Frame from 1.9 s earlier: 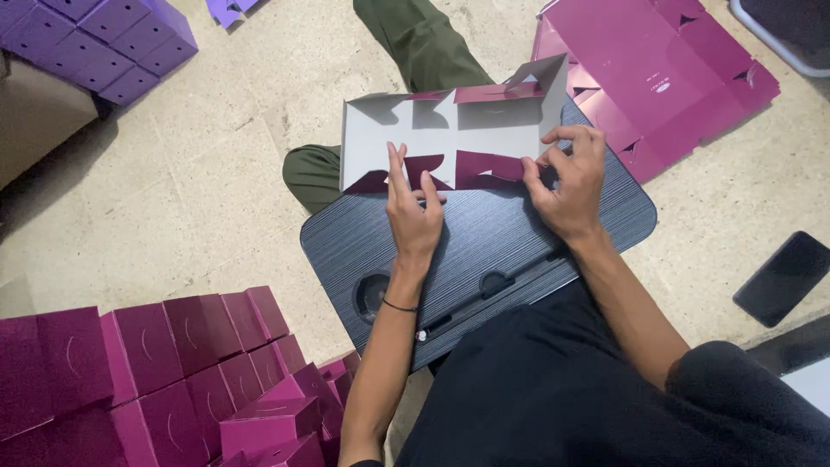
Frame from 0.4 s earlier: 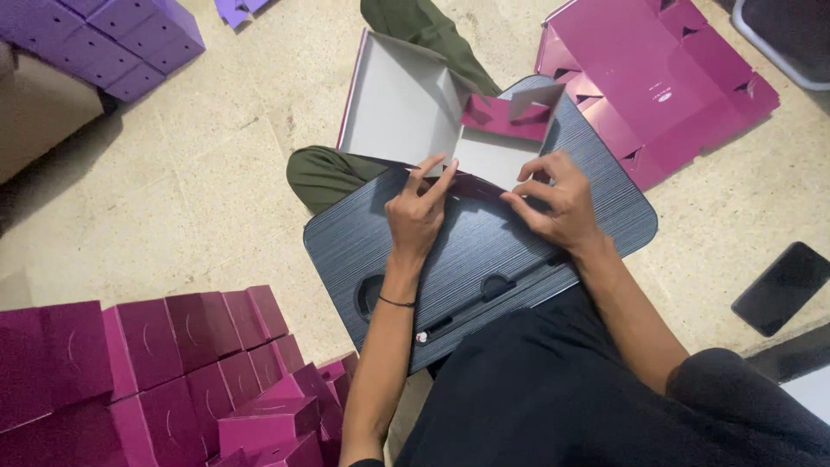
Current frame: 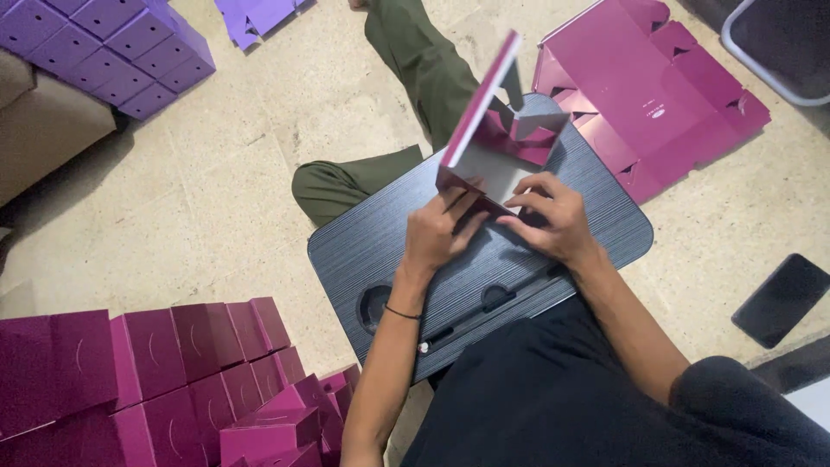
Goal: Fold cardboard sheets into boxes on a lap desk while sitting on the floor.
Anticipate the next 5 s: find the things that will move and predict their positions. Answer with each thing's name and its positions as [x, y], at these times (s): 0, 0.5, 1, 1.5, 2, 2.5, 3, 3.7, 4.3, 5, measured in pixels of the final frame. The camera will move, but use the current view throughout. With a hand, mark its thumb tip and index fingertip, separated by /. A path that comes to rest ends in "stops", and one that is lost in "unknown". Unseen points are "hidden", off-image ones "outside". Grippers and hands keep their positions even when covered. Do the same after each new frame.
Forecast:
magenta cardboard box: [499, 143] [474, 149] [451, 164] [449, 166] [446, 155] [454, 157] [458, 156] [463, 157] [453, 156] [478, 139]
left hand: [486, 214]/[478, 197] [461, 210]/[437, 171] [470, 221]/[453, 197] [456, 218]/[456, 194] [465, 218]/[464, 216] [459, 216]/[461, 208] [463, 228]/[469, 217] [461, 223]/[467, 212] [473, 227]/[474, 216] [458, 213]/[453, 216]
right hand: [501, 213]/[507, 205] [552, 167]/[546, 177] [506, 221]/[505, 216] [519, 199]/[510, 175] [505, 206]/[501, 194] [510, 204]/[525, 197] [510, 200]/[526, 197] [508, 206]/[531, 209] [508, 203]/[498, 205] [507, 202]/[524, 201]

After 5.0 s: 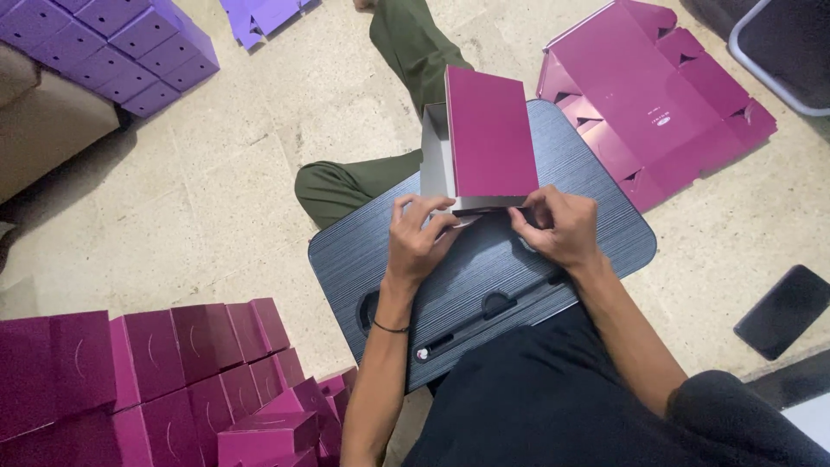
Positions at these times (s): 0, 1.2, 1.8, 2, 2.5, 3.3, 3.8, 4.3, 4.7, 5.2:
magenta cardboard box: [482, 145] [479, 154] [490, 201] [488, 202] [484, 217] [480, 214] [482, 211] [480, 186] stops
left hand: [461, 220]/[455, 222] [442, 210]/[411, 170] [440, 211]/[420, 166] [439, 208]/[421, 172] [421, 220]/[412, 178] [418, 217]/[410, 178] [424, 215]/[411, 178] [422, 229]/[422, 189] [400, 205]/[422, 190] [419, 206]/[428, 194]
right hand: [511, 209]/[528, 209] [518, 213]/[538, 192] [541, 193]/[552, 169] [532, 201]/[556, 165] [540, 193]/[550, 158] [537, 176]/[540, 145] [534, 177]/[537, 151] [536, 191]/[545, 151] [556, 185]/[561, 167] [546, 186]/[554, 176]

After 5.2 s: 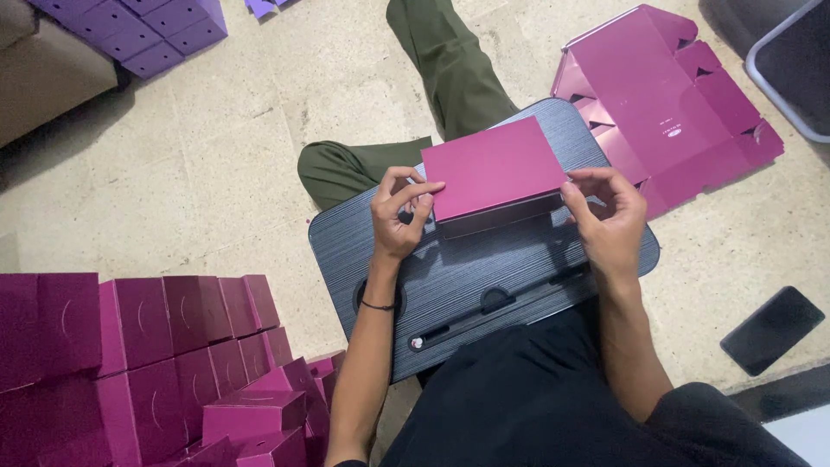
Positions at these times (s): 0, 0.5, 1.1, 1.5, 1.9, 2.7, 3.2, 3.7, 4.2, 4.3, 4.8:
magenta cardboard box: [494, 175] [494, 175] [493, 177] [491, 176] [490, 176] [498, 173] [505, 195] [514, 190] [496, 189] [497, 177] [309, 217]
left hand: [431, 193]/[441, 182] [438, 196]/[441, 191] [444, 196]/[440, 198] [444, 197]/[440, 195] [443, 199]/[427, 160] [446, 207]/[423, 145] [448, 228]/[421, 146] [414, 210]/[412, 166] [375, 178]/[407, 163] [389, 172]/[409, 167] [461, 201]/[448, 204]
right hand: [560, 184]/[570, 175] [562, 189]/[574, 178] [559, 190]/[570, 180] [557, 188]/[572, 179] [551, 190]/[570, 178] [560, 178]/[558, 175] [555, 196]/[562, 189] [550, 214]/[552, 193] [523, 233]/[522, 187] [522, 217]/[519, 181] [279, 230]/[295, 195]

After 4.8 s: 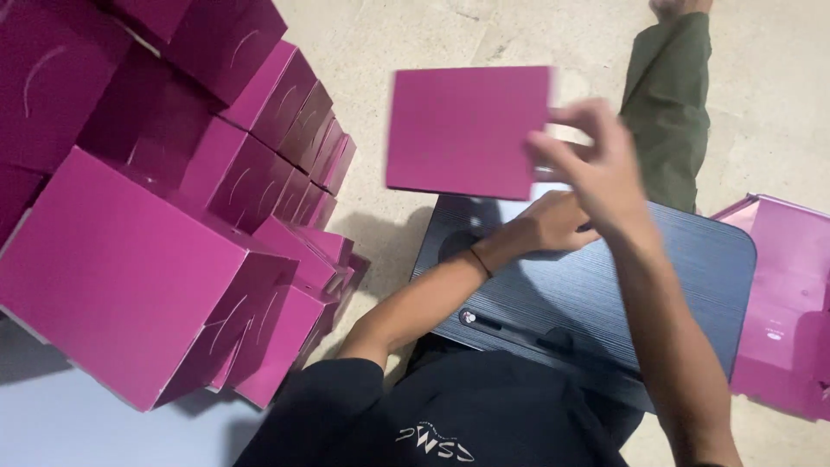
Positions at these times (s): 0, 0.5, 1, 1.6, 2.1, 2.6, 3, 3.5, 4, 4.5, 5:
magenta cardboard box: [469, 132] [356, 192] stops
magenta and white die-cut cardboard sheet: [785, 306] [785, 306] [785, 306] [785, 306] [785, 306] [785, 306] [793, 313] [814, 324] outside outside outside
left hand: [607, 234]/[586, 226] [607, 243]/[609, 239] [629, 217]/[632, 220] [628, 218]/[626, 220] [624, 218]/[623, 220] [626, 219]/[624, 221] [624, 218]/[623, 219] [623, 218]/[621, 220] [621, 218]/[619, 219] [624, 218]/[621, 220] [623, 184]/[641, 183]
right hand: [526, 130]/[555, 113] [698, 239]/[710, 225] [716, 371]/[707, 382] [720, 355]/[724, 378] [712, 353]/[698, 370] [717, 358]/[702, 368] [720, 368]/[701, 365] [732, 374]/[707, 392] outside/[794, 359] outside [798, 343]/outside

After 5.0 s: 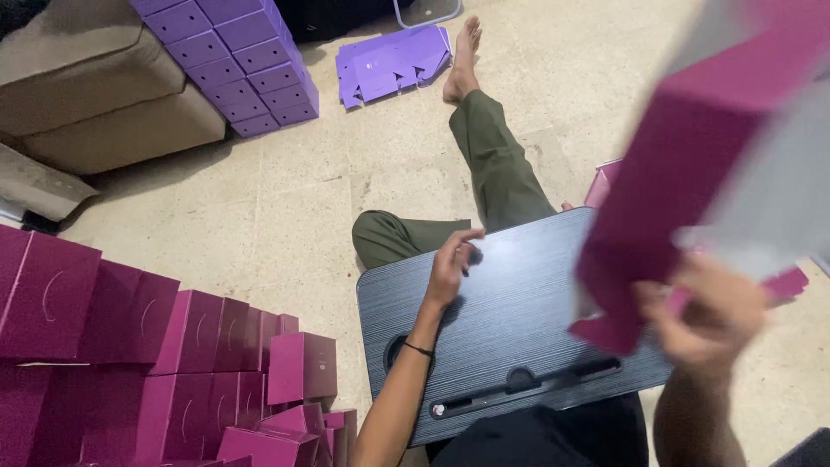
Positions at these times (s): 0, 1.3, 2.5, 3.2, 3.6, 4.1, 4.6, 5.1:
magenta and white die-cut cardboard sheet: [720, 169] [601, 286] [605, 293] [608, 297] [608, 304] [618, 318] [621, 311] [621, 304]
left hand: [467, 245]/[482, 235] [475, 265]/[489, 251] [470, 267]/[489, 249] [485, 250]/[486, 245] [484, 250]/[480, 241] [496, 267]/[492, 258] [494, 264]/[513, 250] [498, 262]/[515, 249]
right hand: [643, 285]/[671, 283] [507, 358]/[500, 288] [478, 382]/[469, 319] [467, 377]/[467, 319] [480, 425]/[462, 343] [490, 390]/[491, 388] [524, 352]/[522, 340] [507, 353]/[502, 344]

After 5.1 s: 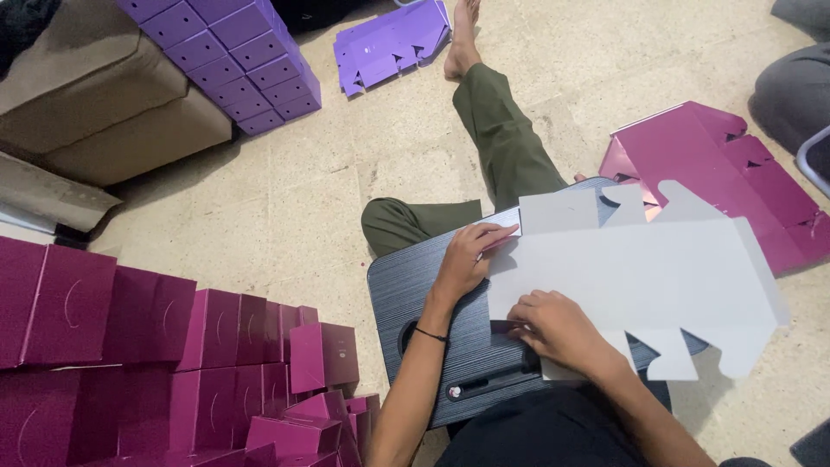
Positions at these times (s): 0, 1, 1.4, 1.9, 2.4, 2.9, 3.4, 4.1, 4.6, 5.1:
magenta and white die-cut cardboard sheet: [632, 278] [629, 262] [628, 261] [636, 259] [642, 257] [638, 251] [640, 246] [642, 247] [638, 247] [651, 248]
left hand: [502, 243]/[519, 228] [503, 249]/[498, 248] [509, 258]/[500, 250] [518, 269]/[502, 272] [513, 275]/[510, 260] [517, 272]/[510, 257] [521, 274]/[514, 253] [510, 253]/[509, 227] [514, 260]/[519, 231] [516, 254]/[517, 229]
right hand: [517, 333]/[511, 325] [523, 314]/[518, 283] [523, 314]/[517, 272] [525, 296]/[534, 256] [527, 284]/[538, 247] [522, 283]/[555, 246] [537, 291]/[564, 247] [526, 328]/[533, 245] [505, 305]/[523, 245] [520, 279]/[545, 241]

